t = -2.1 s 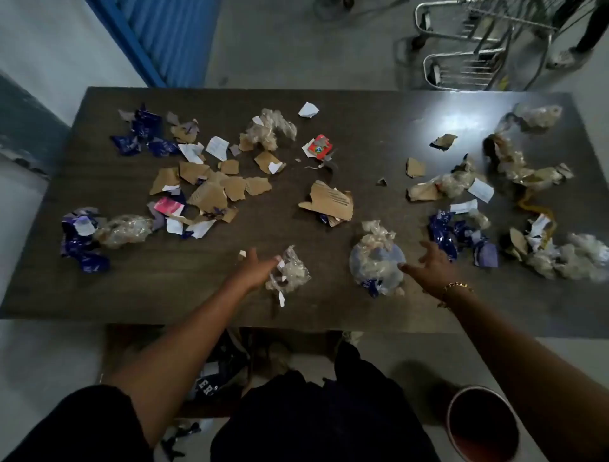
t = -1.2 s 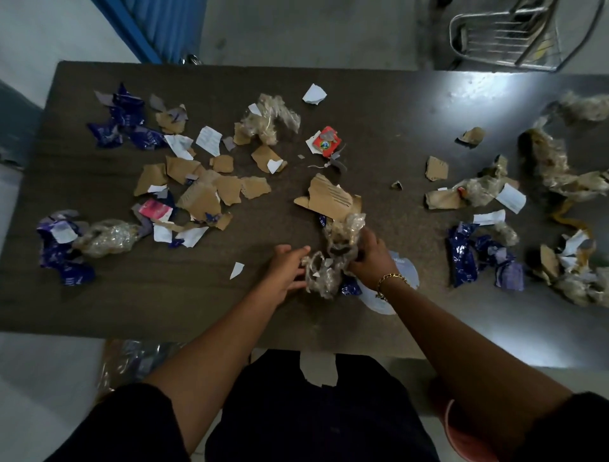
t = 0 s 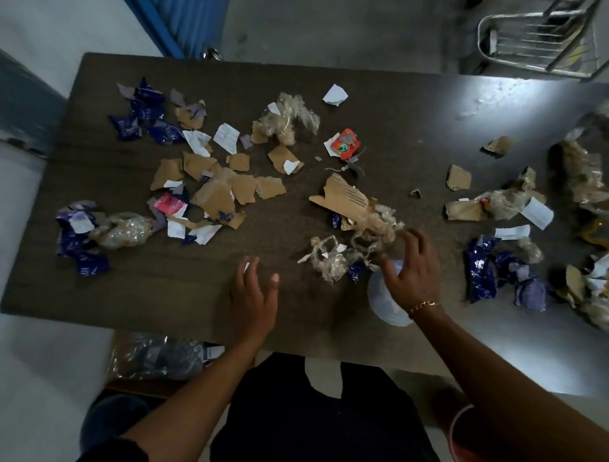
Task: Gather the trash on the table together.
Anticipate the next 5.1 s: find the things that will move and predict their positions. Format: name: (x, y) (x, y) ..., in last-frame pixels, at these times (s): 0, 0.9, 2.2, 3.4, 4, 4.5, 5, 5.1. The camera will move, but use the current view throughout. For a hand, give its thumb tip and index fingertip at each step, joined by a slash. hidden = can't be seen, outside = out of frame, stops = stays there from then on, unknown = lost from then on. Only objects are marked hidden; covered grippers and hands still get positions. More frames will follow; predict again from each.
crumpled clear tape wad: (378, 229) (356, 226) (356, 224) (367, 233) stops
pink wrapper with cardboard scraps: (190, 200) (190, 200) (288, 202) (334, 218) stops
purple wrapper and clear plastic bunch: (100, 234) (100, 234) (100, 234) (229, 220) (298, 226) (278, 231) stops
cardboard and white paper scraps: (190, 162) (190, 162) (190, 162) (190, 162) (190, 162) (190, 162) (233, 159) (254, 164)
left hand: (274, 274)/(258, 262) (306, 245)/(282, 229) (309, 217)/(295, 201) (225, 201)/(204, 193) (310, 200)/(285, 193) (192, 163)/(195, 162) (237, 156)/(225, 141) (256, 165)/(247, 148)
right hand: (380, 255)/(398, 235) (360, 248)/(383, 224) (332, 251)/(357, 218) (339, 255)/(361, 223) (336, 255)/(359, 223) (336, 252)/(359, 224) (335, 248)/(359, 225) (334, 247)/(359, 225)

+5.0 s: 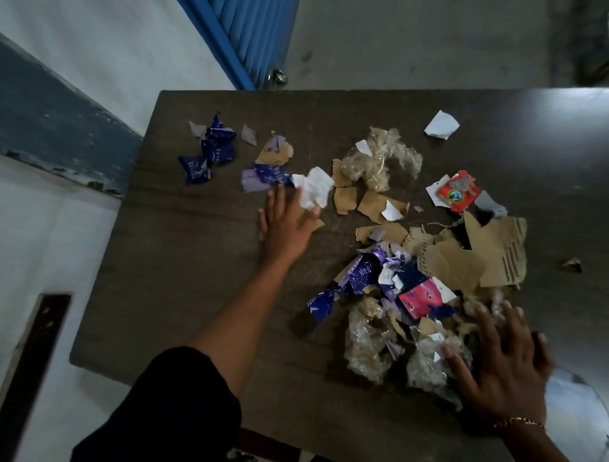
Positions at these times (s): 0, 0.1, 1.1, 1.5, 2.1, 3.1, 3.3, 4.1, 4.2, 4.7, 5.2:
cardboard and white paper scraps: (306, 205) (332, 211) (356, 239) (356, 239) (361, 255) hidden hidden hidden hidden hidden hidden
dark blue wrapper scraps: (211, 151) (211, 151) hidden hidden (340, 222) (399, 248) (396, 294) stops
curved wad of brownish tape: (381, 157) (381, 157) (381, 157) (381, 157) (381, 157) (381, 157) (408, 154) (391, 233) (390, 240) (403, 237) (403, 237)
white paper scrap: (442, 125) (442, 125) (442, 125) (442, 125) (442, 125) (442, 125) (442, 125) (454, 202) (453, 202) (446, 201) (446, 201)
left hand: (315, 206)/(299, 185) (338, 217)/(325, 194) unknown

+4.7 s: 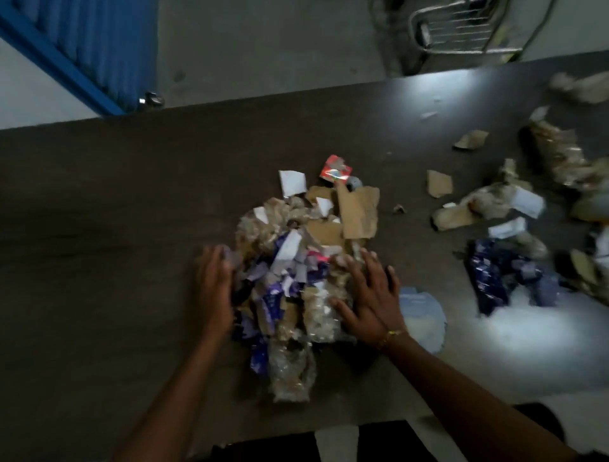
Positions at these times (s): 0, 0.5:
left hand: (223, 262)/(220, 249) (248, 294)/(230, 275)
right hand: (334, 296)/(348, 253) (363, 289)/(364, 263)

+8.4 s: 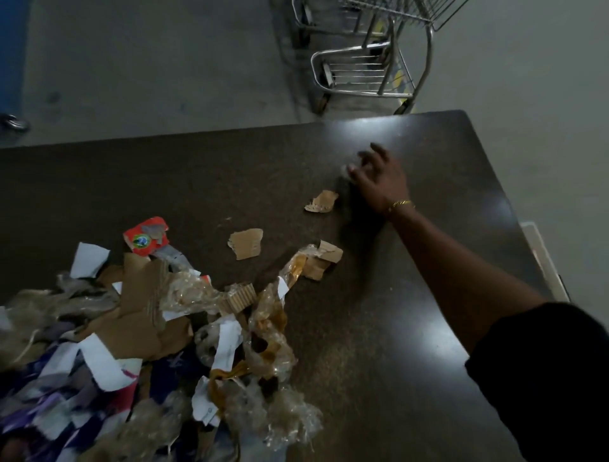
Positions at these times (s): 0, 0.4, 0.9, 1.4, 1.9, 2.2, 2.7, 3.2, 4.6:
tangle of brown tape and plastic: (266, 357) (266, 357) (266, 357) (266, 357) (266, 357) (266, 357) (266, 357) (281, 394) (259, 378)
small cardboard scrap: (322, 201) (248, 240) (226, 271) (226, 270) hidden hidden hidden hidden hidden
bunch of mixed wrappers and scraps: hidden hidden (132, 440) (145, 433) (139, 435) outside outside outside outside
right hand: (350, 169)/(359, 159) (275, 228)/(286, 212) (199, 314)/(229, 278) (237, 282)/(258, 256) (185, 311)/(193, 298) (130, 424)/(145, 386) outside/(106, 408) outside/(297, 458) (250, 448)/(284, 406)

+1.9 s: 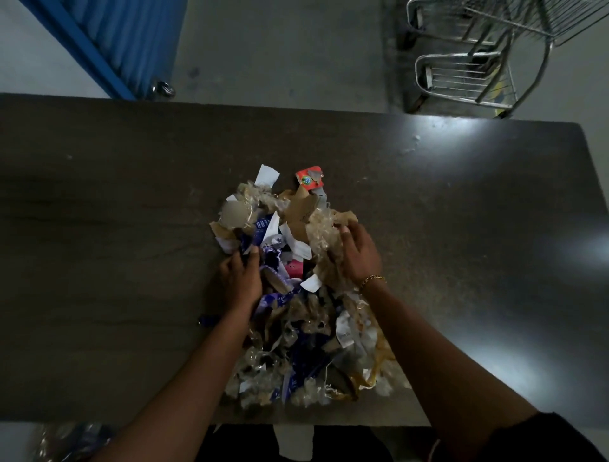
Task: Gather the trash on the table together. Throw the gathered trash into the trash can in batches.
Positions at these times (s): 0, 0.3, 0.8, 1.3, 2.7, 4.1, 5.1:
tangle of brown tape and plastic: (373, 352) (373, 352) (373, 352) (372, 325) (361, 303) hidden hidden
bunch of mixed wrappers and scraps: (300, 300) (294, 307) (283, 315) (309, 341) (306, 326) (301, 298) (299, 275)
left hand: (251, 247)/(241, 249) (231, 255)/(231, 263) (229, 274)/(236, 276) (242, 324)/(252, 339) (241, 325)/(221, 305) (295, 307)/(288, 301) (291, 266)/(286, 261)
right hand: (345, 227)/(342, 224) (333, 271)/(335, 258) (295, 306)/(297, 271) (398, 345)/(397, 349) (389, 313)/(400, 307) (304, 307)/(298, 307) (302, 278)/(299, 277)

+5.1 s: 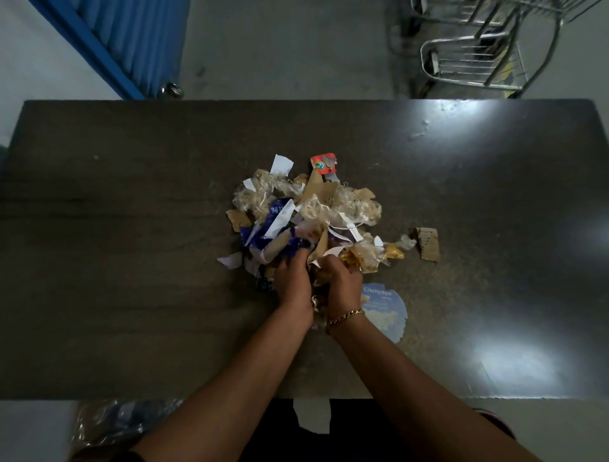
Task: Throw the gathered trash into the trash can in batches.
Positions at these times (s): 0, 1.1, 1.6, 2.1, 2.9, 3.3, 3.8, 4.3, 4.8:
bunch of mixed wrappers and scraps: (319, 257) (315, 257) (318, 255) (326, 252) (317, 256) (329, 261) (340, 258) (358, 254) (364, 259)
left hand: (311, 249)/(306, 245) (296, 238)/(284, 244) (299, 239)/(308, 230) (336, 225)/(303, 213) (295, 229)/(276, 225) (318, 232)/(307, 230) (320, 214)/(321, 218) (351, 212)/(341, 211) (347, 219)/(342, 214)
right hand: (322, 259)/(320, 258) (318, 249)/(317, 246) (323, 236)/(314, 239) (341, 219)/(319, 224) (424, 237)/(407, 243) (362, 204)/(347, 208) (369, 230)/(355, 226) (372, 227)/(361, 229) (380, 235)/(370, 240)

